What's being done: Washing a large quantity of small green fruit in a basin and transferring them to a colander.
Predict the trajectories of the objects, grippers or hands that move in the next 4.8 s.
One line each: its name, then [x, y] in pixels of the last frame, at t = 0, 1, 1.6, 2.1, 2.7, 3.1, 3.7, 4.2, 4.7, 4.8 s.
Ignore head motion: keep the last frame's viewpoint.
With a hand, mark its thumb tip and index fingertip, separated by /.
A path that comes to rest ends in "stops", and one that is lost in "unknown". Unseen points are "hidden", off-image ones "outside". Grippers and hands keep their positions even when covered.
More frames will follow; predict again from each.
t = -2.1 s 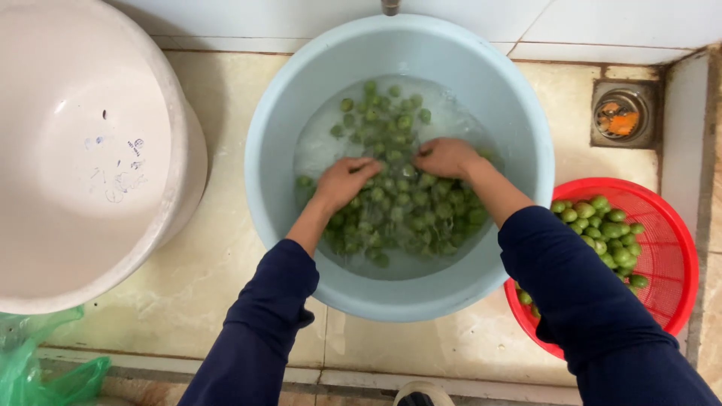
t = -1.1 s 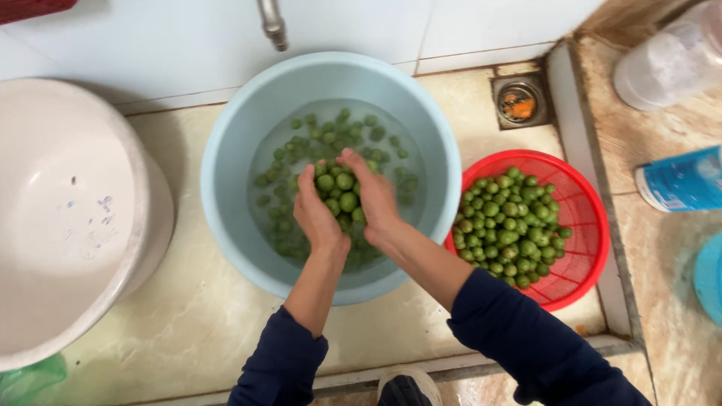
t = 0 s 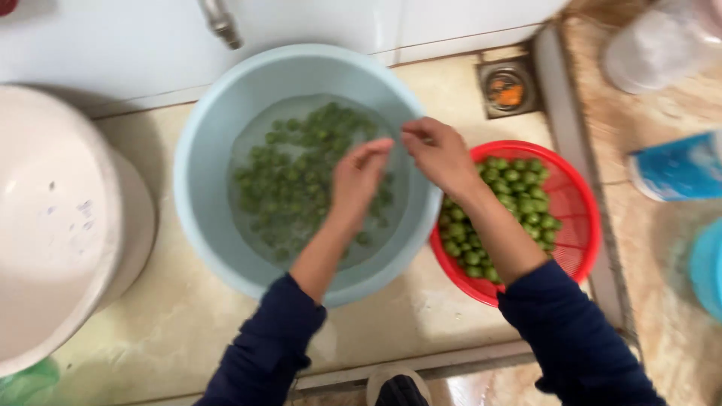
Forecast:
handful of small green fruit: hidden [337, 226] [314, 192] [376, 188] hidden hidden hidden hidden hidden hidden
handful of small green fruit: hidden hidden hidden hidden hidden hidden hidden [333, 237] [311, 194] [324, 199]
left hand: [382, 156]/[387, 143] [318, 193]/[331, 199] [281, 171]/[291, 162] [352, 159]/[359, 149] [462, 171]/[469, 159] [275, 156]/[255, 139] [322, 188]/[321, 189] [305, 203]/[326, 212] [276, 174]/[303, 165] [291, 183]/[317, 177]
right hand: [406, 137]/[404, 131] [337, 195]/[333, 208] [318, 152]/[308, 161] [384, 143]/[370, 150] [489, 166]/[490, 162] [288, 150]/[280, 123] [336, 180]/[344, 163] [330, 198]/[330, 204] [312, 166]/[323, 178] [324, 176]/[331, 183]

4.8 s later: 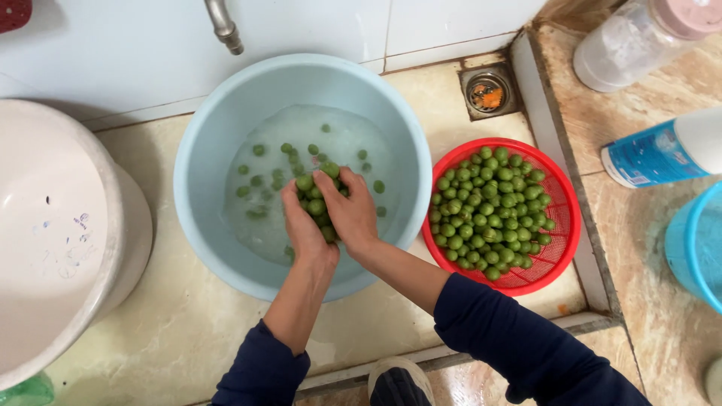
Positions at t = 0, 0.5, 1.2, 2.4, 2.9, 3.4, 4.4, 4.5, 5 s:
handful of small green fruit: [319, 197] [460, 190] hidden hidden hidden hidden hidden hidden hidden
handful of small green fruit: hidden hidden hidden [307, 248] [305, 217] [421, 192] hidden hidden hidden
left hand: [288, 183]/[312, 178] [433, 158]/[445, 157] [304, 156]/[301, 137] [306, 216]/[310, 231] [288, 184]/[298, 187] [400, 159]/[403, 158] [305, 193]/[297, 195] [325, 193]/[321, 189] [339, 200]/[348, 202]
right hand: [319, 174]/[325, 182] [475, 160]/[467, 156] [356, 132]/[345, 124] [306, 221]/[298, 239] [305, 191]/[303, 196] [422, 165]/[411, 165] [302, 178]/[293, 159] [318, 172]/[307, 160] [348, 204]/[353, 202]

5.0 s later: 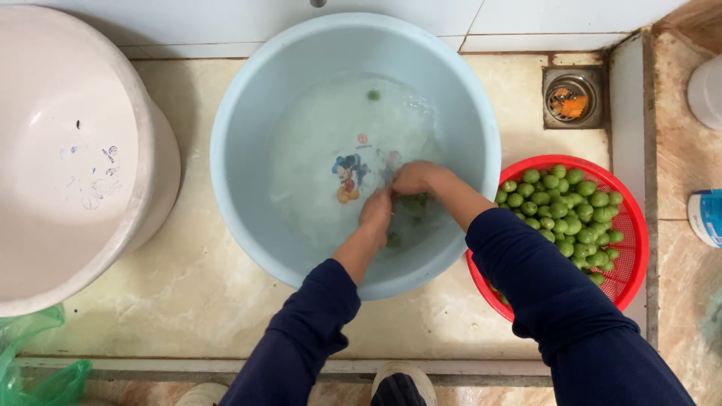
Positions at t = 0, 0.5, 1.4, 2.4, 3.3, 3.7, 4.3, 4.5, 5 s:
handful of small green fruit: [411, 205] [382, 229] [583, 232] hidden hidden hidden hidden hidden hidden
left hand: [384, 184]/[393, 186] [370, 209]/[385, 214] [570, 190]/[584, 193] [360, 149]/[370, 132] [403, 212]/[398, 200] [370, 163]/[371, 138] [357, 205]/[366, 166] [373, 206]/[372, 194] [539, 235]/[556, 200]
right hand: [393, 190]/[398, 187] [373, 207]/[374, 220] [595, 200]/[581, 203] [390, 177]/[383, 167] [391, 203]/[401, 201] [382, 168]/[378, 166] [402, 262]/[404, 251] [387, 254]/[390, 239] [613, 292]/[620, 274]

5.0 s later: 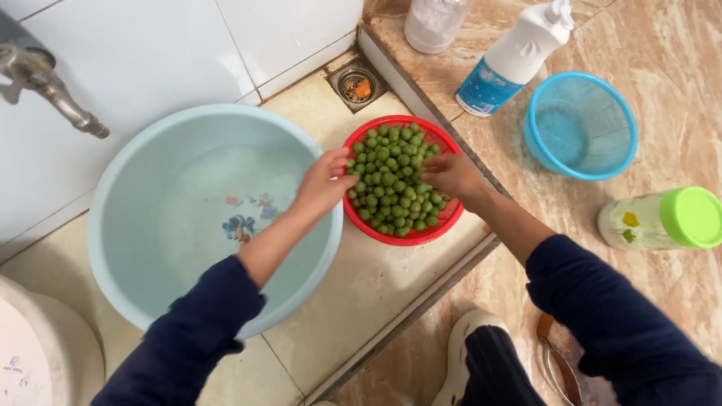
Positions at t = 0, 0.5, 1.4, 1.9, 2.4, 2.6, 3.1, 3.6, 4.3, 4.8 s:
light blue plastic basin: [214, 221] [214, 221] [214, 221] [214, 221] [231, 208] [224, 239] [218, 282] [212, 232] [233, 243] [274, 233]
red plastic colander: [402, 180] [389, 179] [534, 233] [546, 245] stops
left hand: [353, 177]/[348, 152] [355, 131]/[333, 136] [474, 187]/[477, 185] [317, 179]/[317, 160] [183, 271]/[182, 262] [224, 283]/[224, 286] [82, 206]/[117, 214] [74, 153]/[112, 146] [134, 149]/[154, 155] [267, 259]/[265, 255]
right hand: [424, 179]/[424, 167] [450, 197]/[445, 194] [577, 245]/[580, 241] [345, 212]/[324, 194] [290, 292]/[278, 291] [261, 281]/[233, 291] [220, 265]/[212, 277] [298, 216]/[269, 201] [317, 208]/[293, 197] [359, 306]/[340, 305]

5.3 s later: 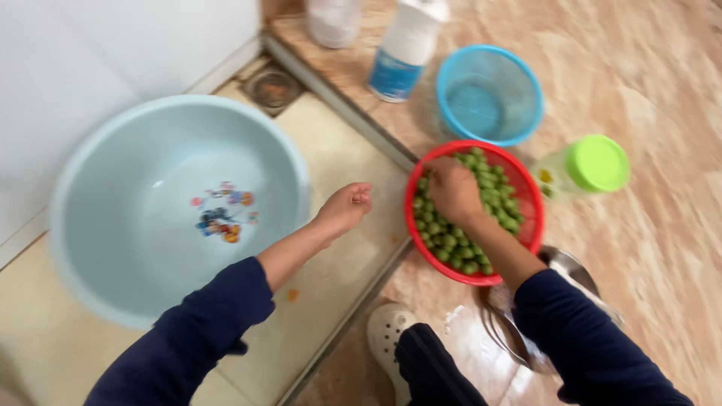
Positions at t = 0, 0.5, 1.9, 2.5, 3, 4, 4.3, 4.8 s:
red plastic colander: [474, 212] [457, 209] [135, 134] [309, 120] [325, 137] [316, 138] [303, 143] [315, 150]
left hand: [369, 203]/[373, 191] [394, 195]/[394, 192] [243, 263]/[244, 263] [263, 294]/[269, 304] [281, 232]/[262, 208] [279, 244]/[267, 216] [295, 296]/[303, 280] [219, 233]/[221, 225]
right hand: [436, 178]/[425, 164] [517, 209]/[519, 200] [231, 139]/[242, 151] [388, 132]/[375, 110] [398, 150]/[386, 130] [391, 155]/[379, 128] [382, 151]/[369, 131] [392, 158]/[381, 140]

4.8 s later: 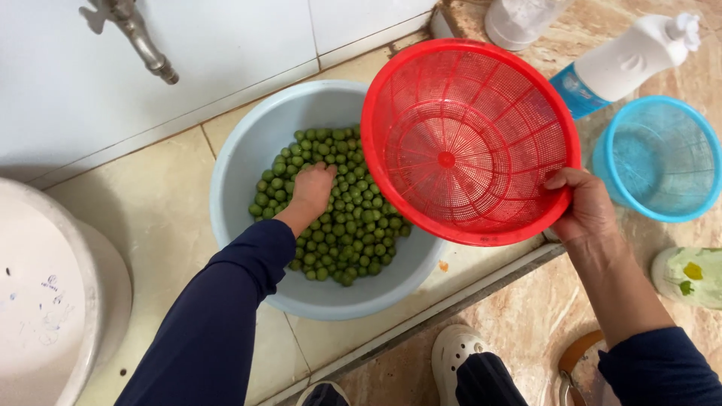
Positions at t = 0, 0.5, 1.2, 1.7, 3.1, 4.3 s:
red plastic colander: [470, 142] [439, 173] [592, 168] [715, 127] stops
small green fruit: hidden [319, 143] [556, 174] [715, 121] hidden hidden
left hand: [325, 182]/[329, 176] [326, 154]/[320, 138] [469, 155]/[471, 125] [431, 167]/[441, 143] [310, 227]/[306, 197] [301, 166]/[302, 136]
right hand: [549, 181]/[543, 157] [520, 182]/[521, 171] [635, 243]/[622, 233] [619, 192]/[603, 194] [346, 186]/[331, 156] [352, 160]/[339, 159]

